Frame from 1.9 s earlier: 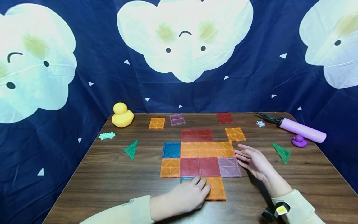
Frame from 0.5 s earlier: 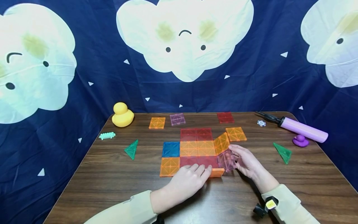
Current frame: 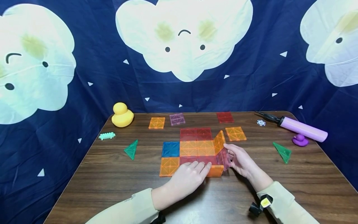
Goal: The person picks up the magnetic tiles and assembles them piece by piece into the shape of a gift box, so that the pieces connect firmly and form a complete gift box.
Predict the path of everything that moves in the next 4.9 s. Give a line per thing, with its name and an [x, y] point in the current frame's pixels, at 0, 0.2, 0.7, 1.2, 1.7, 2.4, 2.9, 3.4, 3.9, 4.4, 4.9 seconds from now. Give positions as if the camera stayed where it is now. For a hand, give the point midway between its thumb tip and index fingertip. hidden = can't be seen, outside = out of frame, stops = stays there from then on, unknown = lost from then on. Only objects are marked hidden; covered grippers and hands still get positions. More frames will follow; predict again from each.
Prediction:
left hand: [203, 168] [204, 168] [204, 169] [203, 169] [185, 156] [153, 152] [152, 150] [159, 148] [166, 148] [172, 148] [173, 149]
right hand: [219, 146] [217, 146] [215, 147] [215, 148] [214, 145] [214, 143] stops

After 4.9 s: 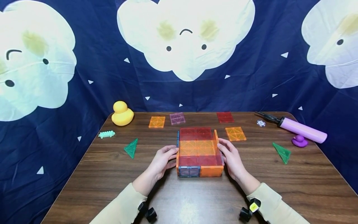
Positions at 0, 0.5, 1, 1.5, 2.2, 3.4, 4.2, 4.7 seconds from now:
multicolored magnetic tile box assembly: [198, 156] [198, 155] [194, 155] [191, 154] [184, 153] [186, 148] [190, 148] [189, 148]
left hand: [173, 149] [177, 158] [167, 152] [158, 140] [157, 136] [158, 147] [159, 139] [181, 181]
right hand: [213, 142] [212, 136] [215, 139] [214, 154] [207, 164] [215, 155] [213, 162] [206, 125]

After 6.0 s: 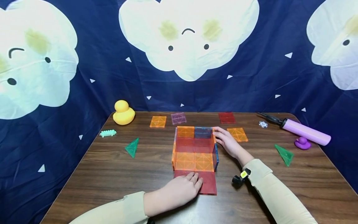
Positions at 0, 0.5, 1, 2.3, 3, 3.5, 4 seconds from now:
left hand: [196, 184] [191, 173] [189, 165] [169, 134] [172, 133] stops
right hand: [207, 131] [208, 131] [207, 131] [208, 131] [210, 130] [229, 130] [230, 135]

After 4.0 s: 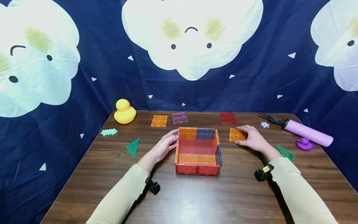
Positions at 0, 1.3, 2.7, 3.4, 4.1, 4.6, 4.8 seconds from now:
orange square magnetic tile: [238, 135] [189, 133] stops
red square magnetic tile: [228, 118] [228, 118] [228, 118] [226, 118] [224, 125] stops
right hand: [232, 135] [181, 134] [179, 135] [221, 118] [219, 129] stops

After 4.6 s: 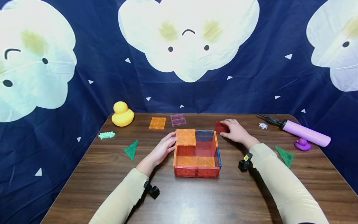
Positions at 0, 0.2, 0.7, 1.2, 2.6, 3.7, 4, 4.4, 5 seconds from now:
multicolored magnetic tile box assembly: [197, 154] [197, 154] [197, 154] [197, 154] [197, 154] [190, 159] [192, 159] stops
orange square magnetic tile: [186, 138] [186, 138] [186, 138] [186, 138] [186, 138] [174, 151] [181, 158] [182, 161] [182, 161]
red square magnetic tile: [222, 128] [222, 128] [224, 126] [211, 132] [206, 138] [187, 139] stops
right hand: [216, 128] [217, 129] [218, 125] [204, 132] [206, 133] [209, 149] [210, 143] stops

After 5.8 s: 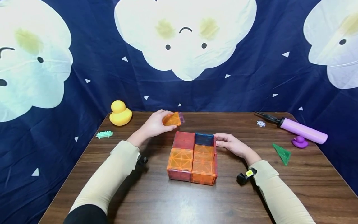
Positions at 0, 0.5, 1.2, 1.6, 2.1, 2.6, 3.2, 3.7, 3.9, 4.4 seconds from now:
orange square magnetic tile: [172, 120] [203, 138] [206, 143] stops
purple square magnetic tile: [181, 118] [181, 118] [181, 118] [181, 118] [179, 118] [178, 118] [176, 121] [175, 116] [181, 121] [202, 152]
left hand: [170, 121] [202, 140] [205, 145] [204, 145] [180, 117] [171, 118] [172, 123] [172, 118] [179, 123] [201, 155]

